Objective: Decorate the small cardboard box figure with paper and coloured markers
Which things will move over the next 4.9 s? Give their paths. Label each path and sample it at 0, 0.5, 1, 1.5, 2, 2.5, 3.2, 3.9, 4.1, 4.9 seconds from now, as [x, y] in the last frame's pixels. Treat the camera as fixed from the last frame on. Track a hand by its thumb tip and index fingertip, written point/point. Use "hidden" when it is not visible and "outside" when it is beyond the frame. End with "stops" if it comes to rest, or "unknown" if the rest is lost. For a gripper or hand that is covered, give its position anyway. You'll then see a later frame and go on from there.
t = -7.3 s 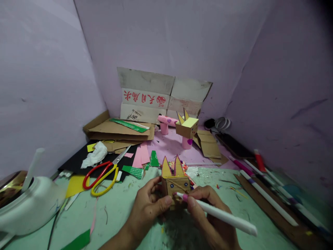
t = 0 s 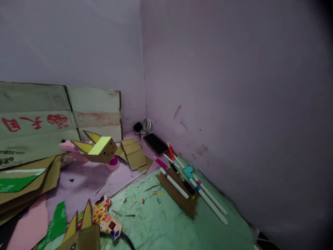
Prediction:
small cardboard box figure with pointed ears: [82, 238] [82, 238] [82, 238] [82, 238] outside [90, 247] [89, 244] outside outside outside
white marker with purple band: hidden outside outside outside [124, 230] [108, 243] [115, 249] outside outside outside

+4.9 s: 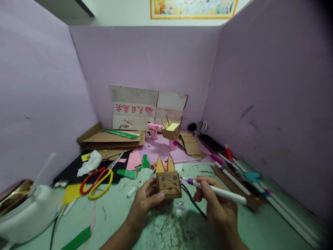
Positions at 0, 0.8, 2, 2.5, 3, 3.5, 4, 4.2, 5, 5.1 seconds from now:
small cardboard box figure with pointed ears: [169, 184] [168, 183] [178, 194] stops
white marker with purple band: [214, 190] [218, 188] [226, 196] [222, 196] [218, 199] [220, 198] [221, 199] [219, 200] [220, 201] [222, 202]
left hand: [164, 192]/[161, 180] [165, 189]/[162, 178] [177, 206]/[170, 194] stops
right hand: [203, 181]/[197, 182] [205, 177]/[201, 181] [207, 183]/[208, 198] [200, 184]/[204, 196] [198, 188]/[202, 199] [199, 188]/[202, 199] stops

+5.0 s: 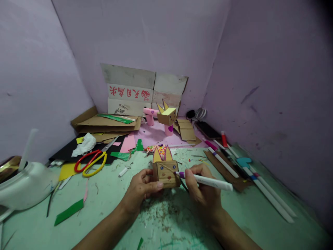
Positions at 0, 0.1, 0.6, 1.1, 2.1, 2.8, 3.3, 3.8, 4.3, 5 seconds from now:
white marker with purple band: [204, 181] [206, 181] [207, 182] [204, 182] [215, 178] [210, 179] [209, 179] [200, 184] [196, 189] [200, 188]
right hand: [188, 170]/[189, 179] [188, 170]/[190, 179] [188, 171]/[189, 180] [188, 171]/[190, 181] [194, 168]/[195, 175] [189, 170]/[190, 179] [189, 169]/[188, 176] [185, 176]/[183, 184] [182, 180]/[181, 186] [181, 179]/[183, 186]

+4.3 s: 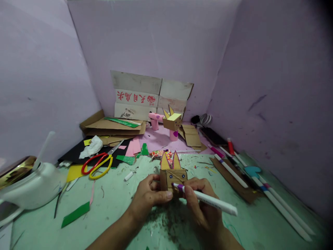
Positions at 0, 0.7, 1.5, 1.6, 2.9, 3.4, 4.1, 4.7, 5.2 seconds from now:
white marker with purple band: [205, 198] [209, 197] [208, 197] [212, 200] [208, 194] [210, 200] [208, 207] [207, 208] [207, 205]
left hand: [173, 194]/[166, 180] [174, 196]/[167, 180] [175, 198]/[167, 180] [175, 198]/[167, 180] [171, 191]/[166, 176] [170, 189]/[165, 176] [170, 192]/[166, 177] stops
right hand: [189, 187]/[189, 193] [189, 187]/[190, 194] [189, 186]/[191, 193] [189, 187]/[191, 194] [192, 184]/[191, 191] [189, 188]/[187, 188] [187, 195]/[183, 196] [186, 194]/[183, 196] [187, 192]/[184, 196]

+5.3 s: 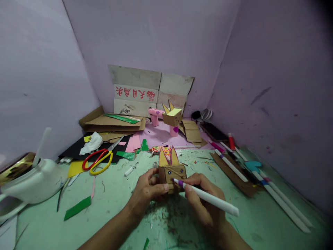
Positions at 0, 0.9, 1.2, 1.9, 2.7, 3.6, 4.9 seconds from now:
white marker with purple band: [206, 196] [212, 180] [216, 195] [210, 200] [211, 202] [208, 201] [205, 194]
right hand: [187, 185]/[184, 189] [196, 172]/[192, 180] [194, 182]/[192, 186] [189, 186]/[190, 194] [189, 187]/[189, 195] [187, 188]/[187, 195] [187, 183]/[187, 189]

